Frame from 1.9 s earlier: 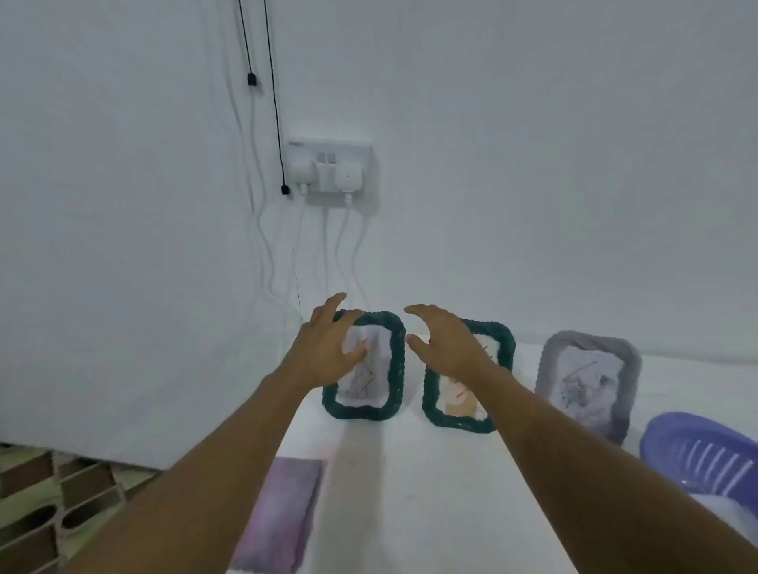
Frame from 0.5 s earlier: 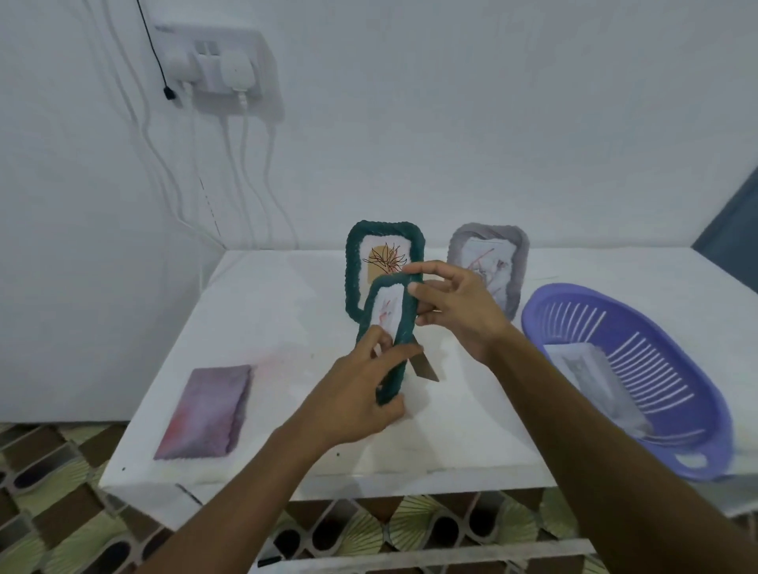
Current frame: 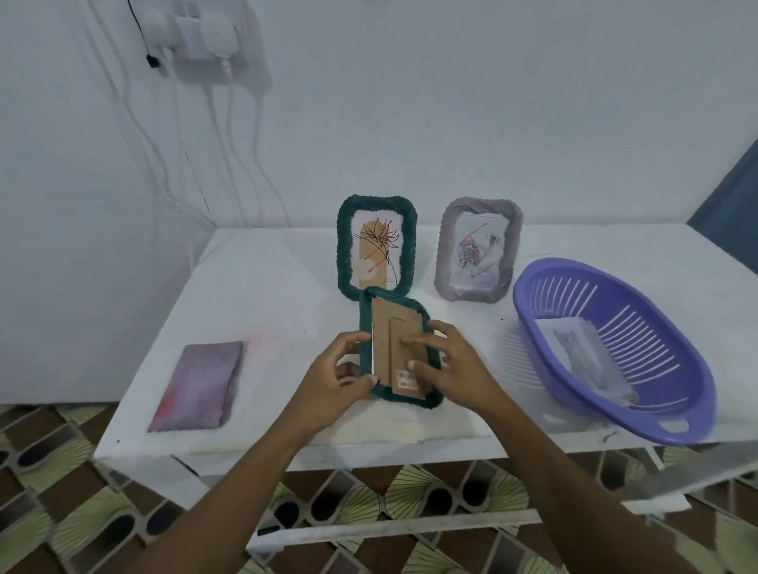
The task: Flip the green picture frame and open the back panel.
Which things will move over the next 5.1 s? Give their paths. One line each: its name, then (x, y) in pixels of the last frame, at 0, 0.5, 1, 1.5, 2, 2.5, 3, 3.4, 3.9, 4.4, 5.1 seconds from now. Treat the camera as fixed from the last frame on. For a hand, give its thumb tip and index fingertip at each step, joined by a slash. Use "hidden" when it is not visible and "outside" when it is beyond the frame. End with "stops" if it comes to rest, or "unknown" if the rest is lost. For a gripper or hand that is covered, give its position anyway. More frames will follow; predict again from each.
green picture frame: (399, 347) (396, 372) stops
brown cardboard back panel: (398, 347) (395, 371) (400, 371) (399, 371) (398, 370) (400, 371) (400, 372) (399, 374) (401, 369) (400, 360) (379, 343)
left hand: (376, 376)/(374, 338) (366, 399)/(359, 353) (372, 324)/(367, 304) (371, 320)/(365, 300) (372, 398)/(370, 373) (382, 432)/(374, 408) (380, 430)/(375, 412) (378, 419)/(377, 393) (417, 382)/(396, 355) (415, 374)/(400, 345) (392, 357)/(373, 326)
right hand: (408, 363)/(401, 343) (415, 373)/(413, 356) (421, 324)/(419, 307) (418, 319)/(421, 307) (443, 383)/(436, 366) (432, 427)/(433, 404) (434, 429)/(432, 408) (439, 421)/(434, 405) (444, 360)/(432, 355) (443, 353)/(434, 348) (434, 368)/(428, 354)

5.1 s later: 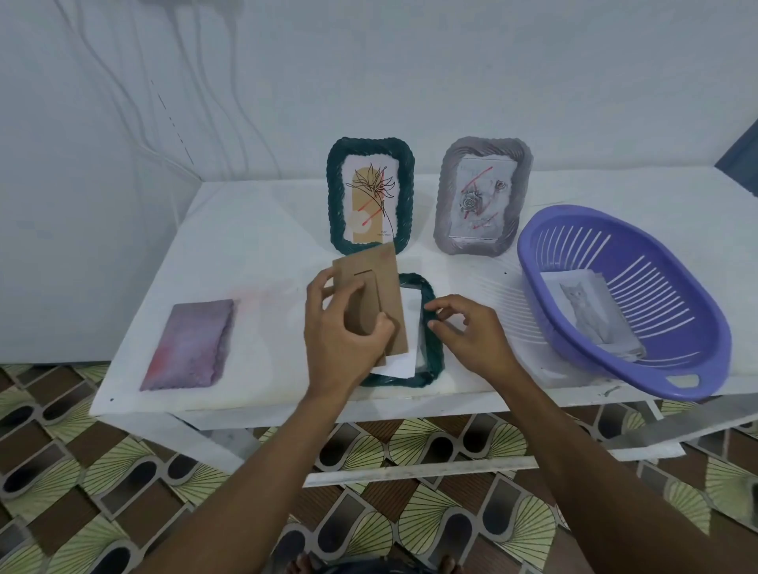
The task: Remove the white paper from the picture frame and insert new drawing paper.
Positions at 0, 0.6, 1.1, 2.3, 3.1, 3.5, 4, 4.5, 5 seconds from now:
brown cardboard back panel: (371, 299) (292, 329) (286, 331) stops
white paper sheet: (403, 337) (403, 337) (388, 327) (390, 324) (382, 318) (420, 289) (533, 294) (537, 318) (536, 330)
purple plastic basket: (623, 298) (623, 298) (623, 298) (623, 298) (623, 298) (623, 298) (647, 288) (652, 288) (641, 296)
left hand: (385, 313)/(365, 282) (303, 338)/(292, 317) (381, 334)/(362, 301) (386, 330)/(371, 291) (363, 321)/(370, 292) (404, 304)/(406, 266) (516, 306)/(511, 270) (508, 324)/(502, 293) (530, 327)/(509, 296)
right hand: (431, 324)/(425, 310) (433, 326)/(424, 314) (435, 328)/(425, 314) (419, 332)/(417, 318) (418, 334)/(417, 313) (470, 284)/(470, 262) (577, 265)/(570, 247) (594, 265)/(582, 244) (558, 280)/(547, 262)

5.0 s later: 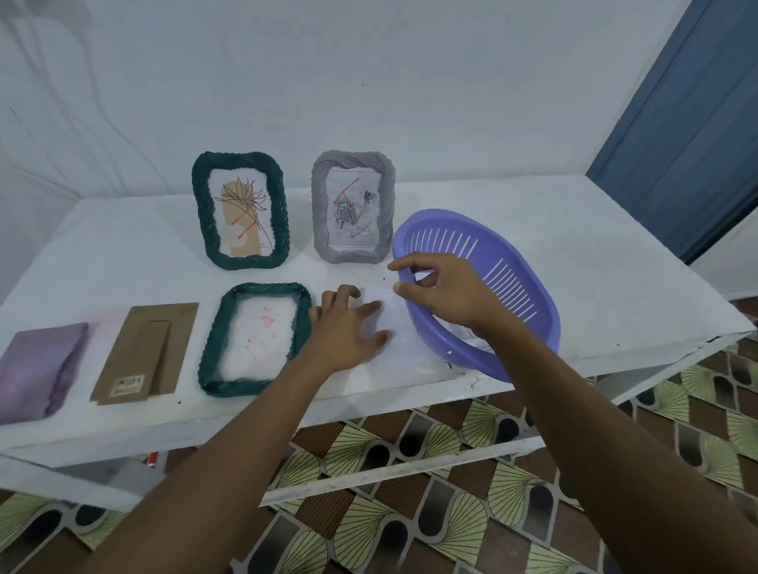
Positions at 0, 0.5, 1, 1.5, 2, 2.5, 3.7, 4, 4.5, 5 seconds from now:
cat drawing paper: (453, 316) (453, 316) (449, 315) (453, 318) (417, 258) (256, 326) (257, 340) (258, 340) (256, 339) (263, 339)
left hand: (392, 329)/(380, 301) (388, 334)/(381, 299) (394, 284)/(395, 261) (397, 289)/(397, 266) (366, 253)/(357, 227) (230, 305)/(238, 288) (231, 337)/(228, 312) (232, 339)/(229, 314) (229, 325)/(225, 299) (227, 301)/(230, 287)
right hand: (396, 283)/(390, 267) (386, 293)/(379, 278) (417, 317)/(427, 284) (434, 302)/(438, 277) (425, 246)/(429, 215) (283, 311)/(281, 302) (287, 334)/(289, 319) (287, 335)/(289, 319) (290, 319)/(288, 303) (306, 299)/(302, 289)

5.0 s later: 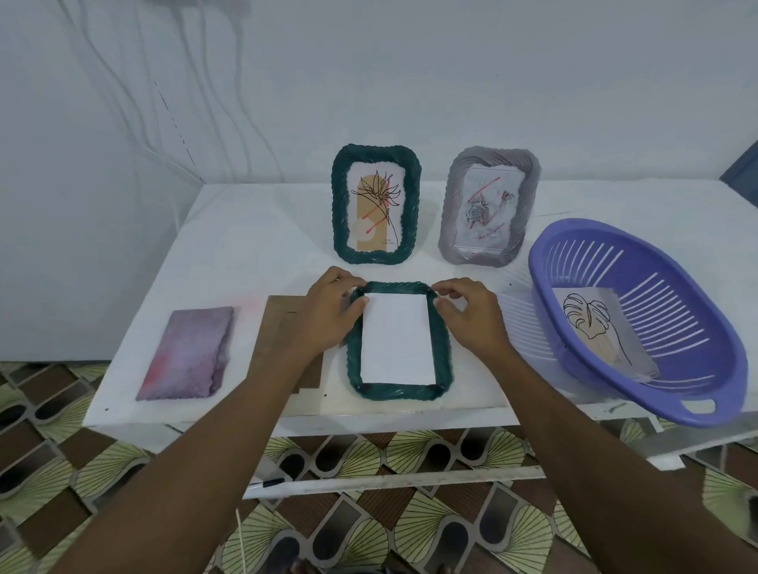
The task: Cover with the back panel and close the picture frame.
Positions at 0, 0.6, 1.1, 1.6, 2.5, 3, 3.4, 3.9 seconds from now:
brown cardboard back panel: (288, 341) (295, 341) (362, 307) (397, 324) (397, 336) (396, 338) stops
left hand: (364, 297)/(364, 282) (307, 343)/(282, 315) (378, 308)/(347, 267) (404, 316)/(377, 282) (373, 328)/(371, 304) (372, 330)/(370, 310) (376, 332)/(370, 309) (376, 336)/(370, 313)
right hand: (439, 301)/(434, 290) (440, 302)/(434, 291) (429, 286)/(426, 274) (434, 297)/(432, 286) (426, 311)/(423, 297) (423, 323)/(419, 312) (424, 325)/(421, 316) (420, 329)/(420, 323)

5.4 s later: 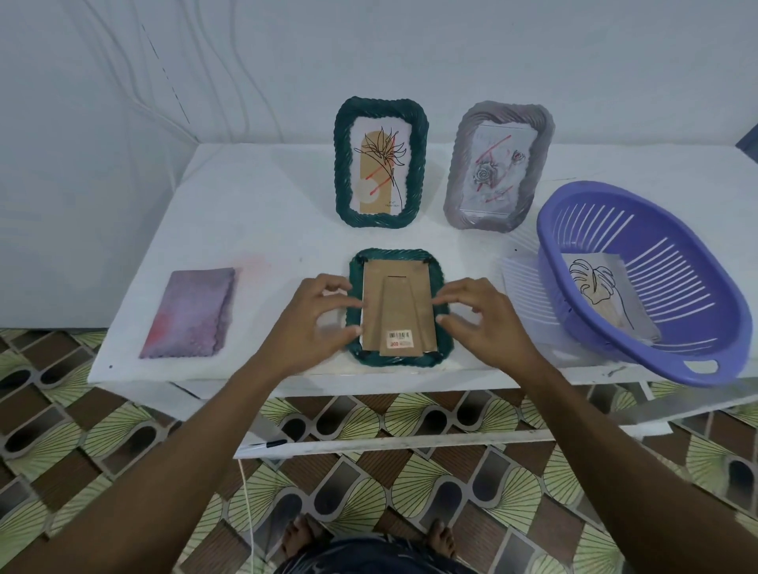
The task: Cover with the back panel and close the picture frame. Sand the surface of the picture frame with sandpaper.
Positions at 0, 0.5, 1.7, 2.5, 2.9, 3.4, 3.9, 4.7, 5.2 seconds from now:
green picture frame: (398, 307) (396, 309) (373, 300) (369, 291) (299, 271) (384, 284) (385, 301) stops
brown cardboard back panel: (398, 307) (396, 309) (373, 301) (366, 286) hidden hidden hidden hidden hidden
cat drawing paper: hidden hidden hidden hidden (303, 269) (385, 283) (385, 299) stops
purple sandpaper pad: (189, 312) (189, 312) (189, 312) (189, 312) (189, 312) (189, 312) (189, 312) (224, 301) (267, 299)
left hand: (363, 329)/(366, 306) (367, 351)/(368, 315) (348, 326)/(343, 304) (433, 321)/(422, 288) (291, 271)/(294, 237) (355, 308)/(354, 264) (358, 326)/(351, 290) (236, 297)/(246, 278) (279, 302)/(280, 284)
right hand: (439, 317)/(432, 305) (431, 347)/(427, 321) (404, 336)/(404, 309) (462, 305)/(449, 289) (388, 293)/(375, 276) (422, 294)/(426, 270) (422, 306)/(421, 288) stops

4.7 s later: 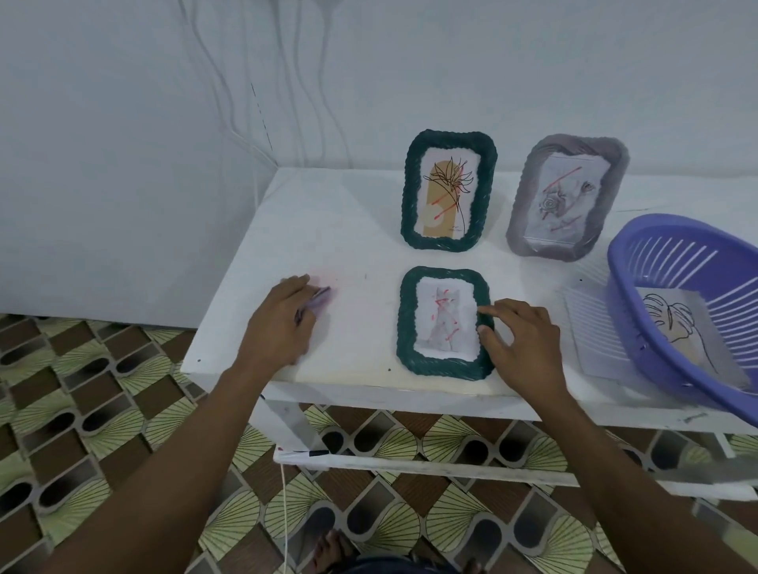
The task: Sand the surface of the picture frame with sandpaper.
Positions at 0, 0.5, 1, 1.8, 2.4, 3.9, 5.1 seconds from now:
purple sandpaper pad: (298, 310) (335, 311) (433, 300) (430, 333) (413, 352) (366, 310) (284, 326)
left hand: (310, 307)/(317, 290) (347, 314)/(346, 298) (449, 301)/(449, 281) (440, 341)/(454, 321) (421, 355)/(439, 341) (382, 311)/(383, 296) (422, 316)/(418, 288)

